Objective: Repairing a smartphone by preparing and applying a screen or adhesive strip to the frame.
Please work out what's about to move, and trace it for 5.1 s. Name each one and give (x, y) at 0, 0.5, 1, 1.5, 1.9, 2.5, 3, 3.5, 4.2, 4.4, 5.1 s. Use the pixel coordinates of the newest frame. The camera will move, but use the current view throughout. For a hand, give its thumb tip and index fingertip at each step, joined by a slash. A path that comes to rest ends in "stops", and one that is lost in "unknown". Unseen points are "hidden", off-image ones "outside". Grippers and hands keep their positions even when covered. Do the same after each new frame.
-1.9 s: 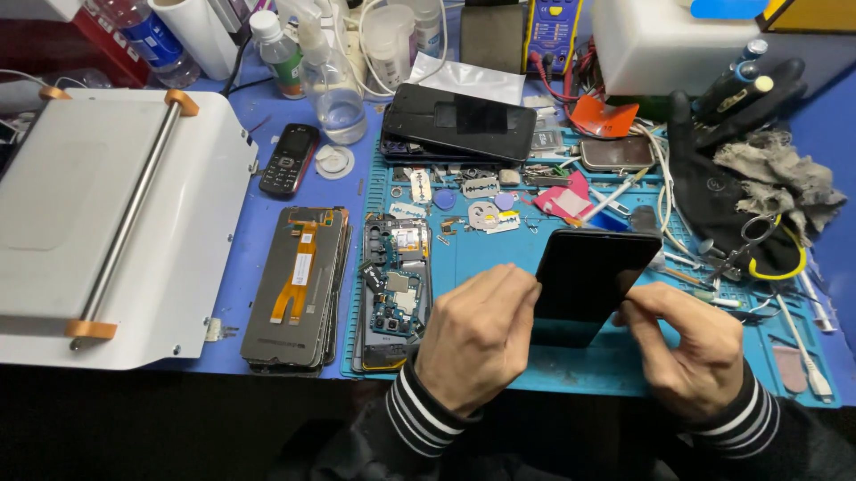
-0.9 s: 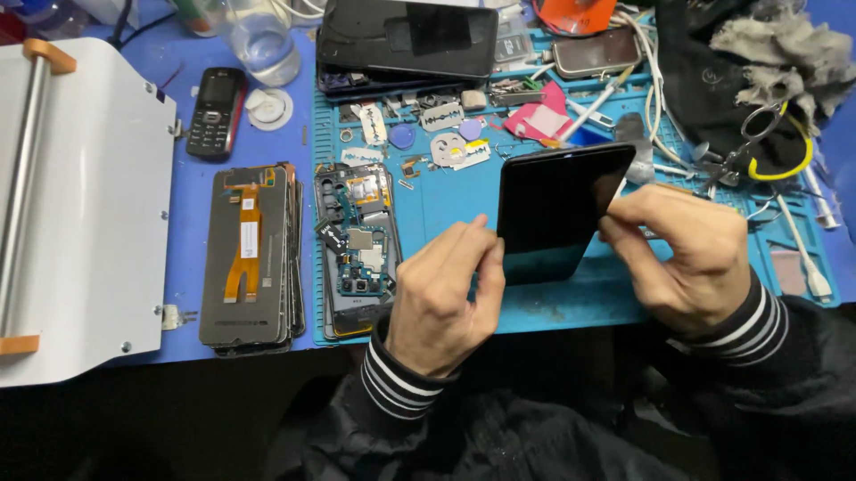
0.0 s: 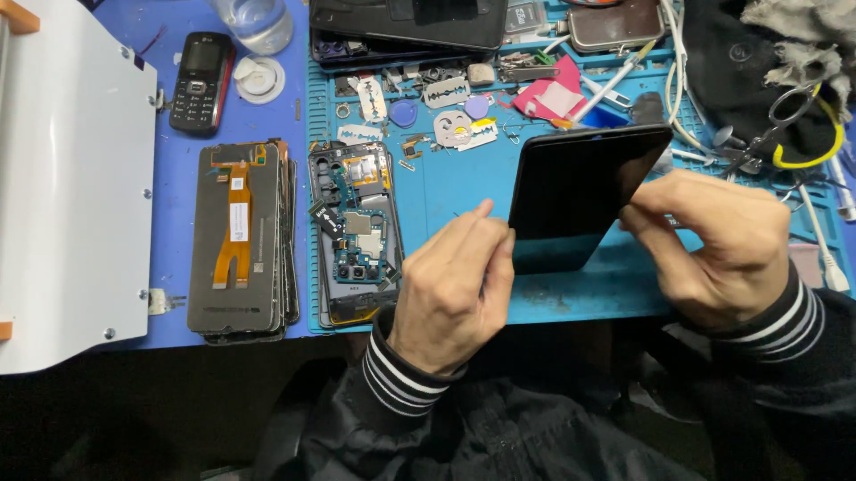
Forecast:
black smartphone: (578, 195) (582, 197) (578, 195) (570, 193) (569, 202) (562, 203) (567, 196) (560, 199) stops
left hand: (501, 245)/(507, 240) (504, 229)/(503, 230) (502, 239)/(506, 231) (493, 230)/(496, 230) (502, 242)/(505, 240) (493, 239)/(497, 241) (498, 234)/(499, 235) (493, 244)/(495, 237) (490, 247)/(494, 246) (492, 249)/(493, 244) (492, 248)/(491, 254)
right hand: (631, 216)/(631, 212) (623, 231)/(618, 225) (627, 221)/(626, 217) (616, 227)/(610, 221) (627, 227)/(619, 215) (617, 240)/(606, 224) (612, 231)/(612, 220) (616, 228)/(609, 213) (617, 255)/(606, 239) (611, 235)/(608, 216) (616, 243)/(606, 231)

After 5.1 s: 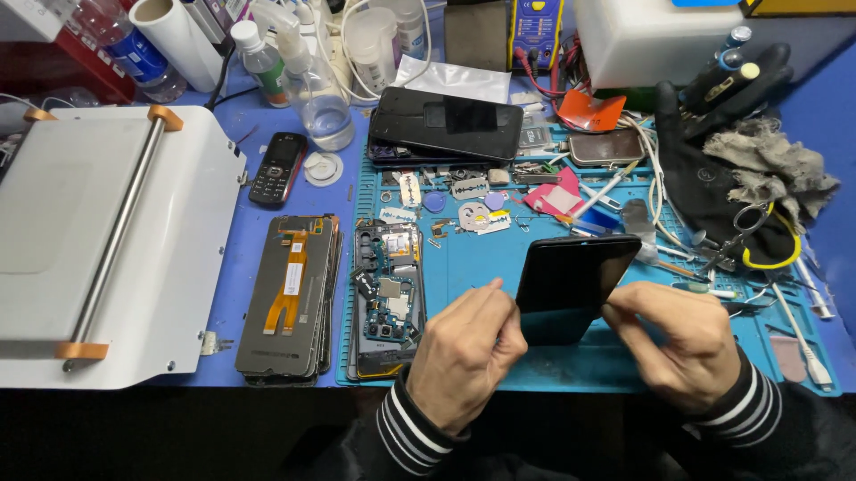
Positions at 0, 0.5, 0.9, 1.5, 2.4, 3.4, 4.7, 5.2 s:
black smartphone: (570, 286) (574, 280) (571, 273) (581, 273) (564, 274) (560, 272) (597, 302) (584, 284)
left hand: (510, 318)/(509, 322) (516, 327)/(515, 324) (510, 316)/(512, 311) (517, 313)/(512, 317) (512, 322)/(509, 324) (508, 314)/(504, 322) (509, 331)/(502, 345) (506, 323)/(506, 309)
right hand: (618, 323)/(609, 311) (622, 307)/(613, 297) (614, 307)/(609, 298) (622, 314)/(617, 306) (617, 305)/(612, 290) (613, 304)/(609, 296) (636, 318)/(637, 312) (623, 310)/(620, 302)

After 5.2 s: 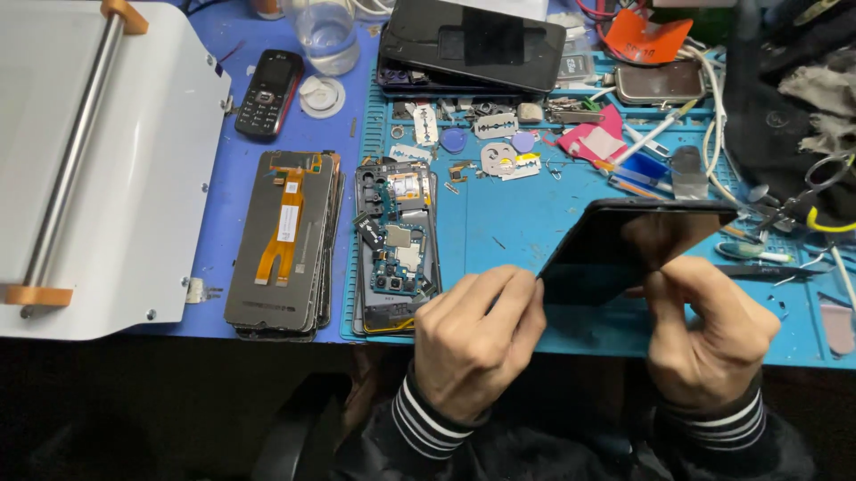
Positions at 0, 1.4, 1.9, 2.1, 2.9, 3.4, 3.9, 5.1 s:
black smartphone: (625, 249) (632, 245) (620, 254) (614, 259) (618, 259) (614, 261) (625, 267) (624, 254)
left hand: (530, 289)/(533, 274) (546, 287)/(541, 273) (548, 278)/(544, 274) (543, 283)/(542, 277) (542, 293)/(546, 276) (540, 294)/(543, 281) (543, 293)/(543, 283) (536, 284)/(540, 270)
right hand: (661, 278)/(660, 269) (652, 289)/(646, 290) (651, 303)/(644, 293) (648, 311)/(639, 297) (651, 302)/(646, 287) (649, 298)/(657, 278) (653, 314)/(645, 290) (652, 299)/(646, 283)

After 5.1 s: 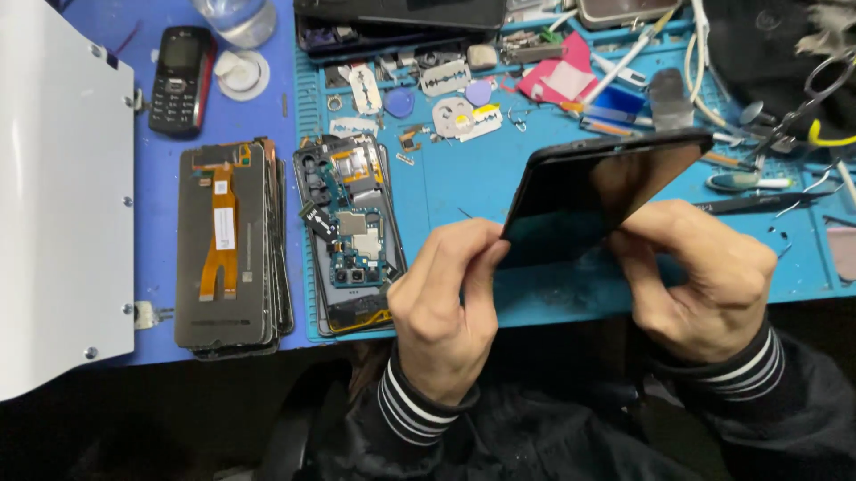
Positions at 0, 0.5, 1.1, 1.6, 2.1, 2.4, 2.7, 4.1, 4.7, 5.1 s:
black smartphone: (590, 198) (599, 196) (603, 189) (556, 210) (555, 212) (558, 211) (579, 185) (604, 185) (600, 183) (591, 191)
left hand: (497, 244)/(496, 230) (502, 262)/(503, 245) (504, 254)/(500, 244) (510, 240)/(504, 242) (500, 238)/(496, 236) (501, 239)/(498, 238) (506, 240)/(501, 236) (499, 272)/(506, 252) (503, 261)/(499, 255) (501, 260)/(499, 251)
right hand: (628, 240)/(619, 225) (637, 229)/(635, 221) (634, 245)/(625, 237) (640, 234)/(632, 226) (634, 235)/(625, 223) (640, 231)/(634, 219) (628, 233)/(644, 221) (637, 225)/(636, 224) (630, 250)/(628, 245) (623, 261)/(620, 256)

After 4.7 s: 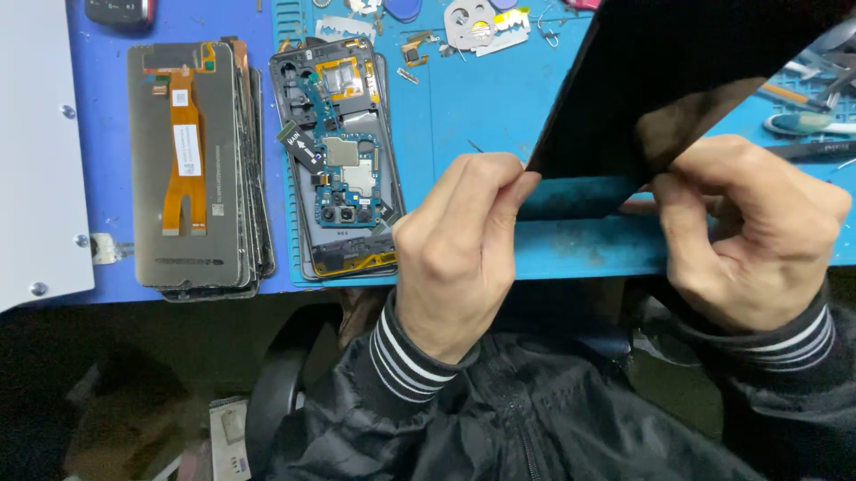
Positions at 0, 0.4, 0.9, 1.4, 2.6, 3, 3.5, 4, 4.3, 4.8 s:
black smartphone: (662, 83) (647, 95) (664, 86) (650, 86) (646, 93) (660, 104) (641, 107) (647, 104) (651, 101) (658, 106)
left hand: (523, 183)/(522, 175) (520, 182)/(523, 169) (519, 198)/(530, 168) (521, 184)/(525, 175) (514, 201)/(526, 183) (518, 194)/(527, 175) (508, 194)/(522, 176) (502, 215)/(525, 182) (505, 214)/(523, 182) (518, 190)/(515, 176)
right hand: (672, 177)/(674, 171) (660, 190)/(660, 184) (683, 163)/(684, 151) (669, 181)/(669, 176) (672, 176)/(673, 163) (668, 200)/(661, 188) (657, 209)/(645, 193) (668, 183)/(667, 168) (675, 179)/(671, 177) (659, 192)/(649, 190)

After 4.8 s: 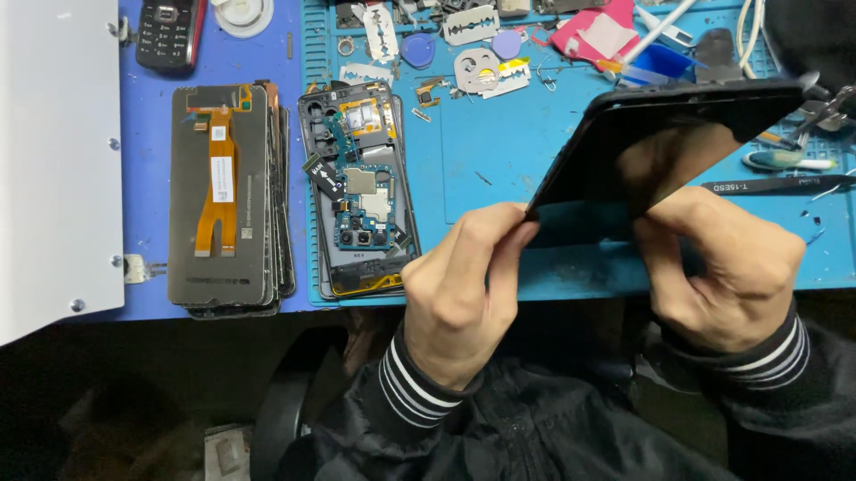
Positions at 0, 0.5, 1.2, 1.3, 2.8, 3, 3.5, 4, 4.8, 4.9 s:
black smartphone: (646, 152) (630, 166) (617, 166) (616, 165) (623, 163) (636, 144) (643, 132) (641, 139) stops
left hand: (522, 225)/(519, 214) (517, 226)/(519, 208) (497, 257)/(535, 214) (497, 256)/(535, 215) (508, 249)/(537, 205) (513, 246)/(534, 209) (530, 226)/(531, 206) (516, 234)/(538, 217) (513, 245)/(530, 226) (514, 241)/(527, 224)
right hand: (653, 227)/(644, 225) (648, 230)/(643, 228) (661, 217)/(652, 191) (661, 216)/(653, 193) (666, 211)/(664, 201) (669, 204)/(657, 194) (662, 217)/(648, 202) (652, 226)/(645, 221) (664, 212)/(652, 209) (663, 216)/(651, 211)

